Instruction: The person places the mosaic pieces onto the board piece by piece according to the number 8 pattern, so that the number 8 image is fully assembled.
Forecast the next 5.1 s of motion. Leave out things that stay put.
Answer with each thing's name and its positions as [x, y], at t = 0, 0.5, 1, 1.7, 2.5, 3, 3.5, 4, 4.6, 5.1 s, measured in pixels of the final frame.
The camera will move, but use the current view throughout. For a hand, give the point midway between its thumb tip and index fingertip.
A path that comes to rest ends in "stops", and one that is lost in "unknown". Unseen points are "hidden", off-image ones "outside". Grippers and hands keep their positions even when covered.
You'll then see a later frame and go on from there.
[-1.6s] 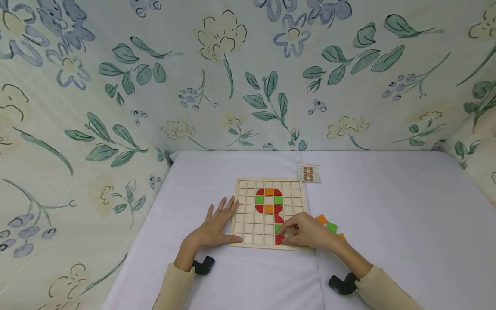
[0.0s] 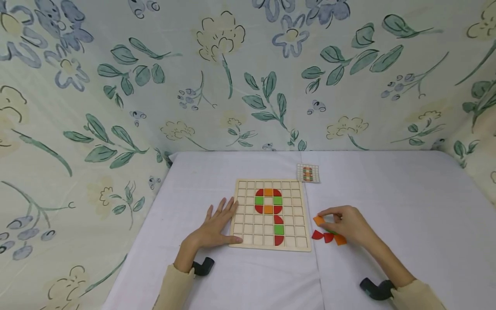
orange square tile: [319, 220] [323, 217] [317, 218] [302, 215] [272, 219] stops
right hand: [324, 223] [331, 219] [324, 220] [308, 218] [276, 222] [276, 221] [274, 220] [292, 218] [331, 226] [320, 235]

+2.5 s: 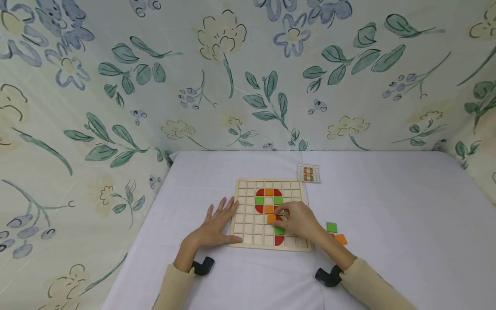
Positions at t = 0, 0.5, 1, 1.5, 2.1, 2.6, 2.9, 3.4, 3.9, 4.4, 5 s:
red quarter-circle tile: [317, 236] [317, 236] [317, 236] [317, 236] [317, 236] [317, 234] [317, 228] [317, 226] [318, 223] [319, 221] [318, 217]
right hand: [277, 222] [276, 221] [274, 220] [293, 218] [331, 226] [320, 236] [322, 230] [323, 229] [321, 226] [322, 223] [324, 219]

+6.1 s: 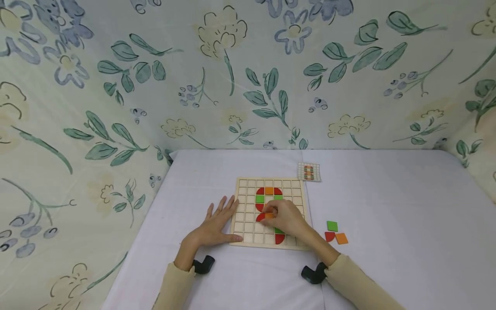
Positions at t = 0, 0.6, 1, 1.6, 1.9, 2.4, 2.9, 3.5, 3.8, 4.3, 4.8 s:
green square tile: [332, 226] [332, 226] [332, 226] [332, 226] [332, 226] [328, 220] [328, 220] [304, 217] [280, 223] [262, 227] [260, 227]
right hand: [265, 220] [265, 219] [264, 216] [311, 214] [335, 219] [334, 221] [337, 223] [310, 220] [287, 226] [268, 230] [267, 230]

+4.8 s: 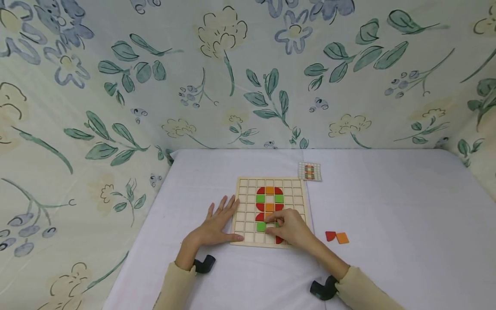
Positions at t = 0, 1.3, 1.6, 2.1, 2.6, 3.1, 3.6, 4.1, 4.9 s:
orange square tile: [343, 238] [343, 238] [343, 238] [339, 234] [336, 229] [334, 226] [307, 227] [278, 233] [271, 238]
right hand: [267, 229] [314, 223] [338, 229] [344, 235] [345, 231] [342, 229] [314, 229] [286, 237] [277, 241]

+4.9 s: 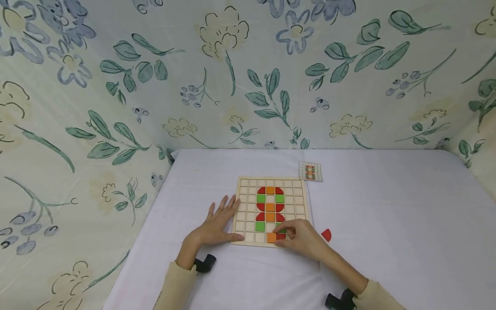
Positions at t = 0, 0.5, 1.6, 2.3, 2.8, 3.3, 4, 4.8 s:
red quarter-circle tile: [327, 234] [327, 234] [327, 233] [326, 231] [326, 229] [326, 227] [323, 223] [275, 235]
right hand: [278, 241] [275, 241] [329, 234] [328, 232] [331, 230] [329, 230] [331, 227] [282, 239]

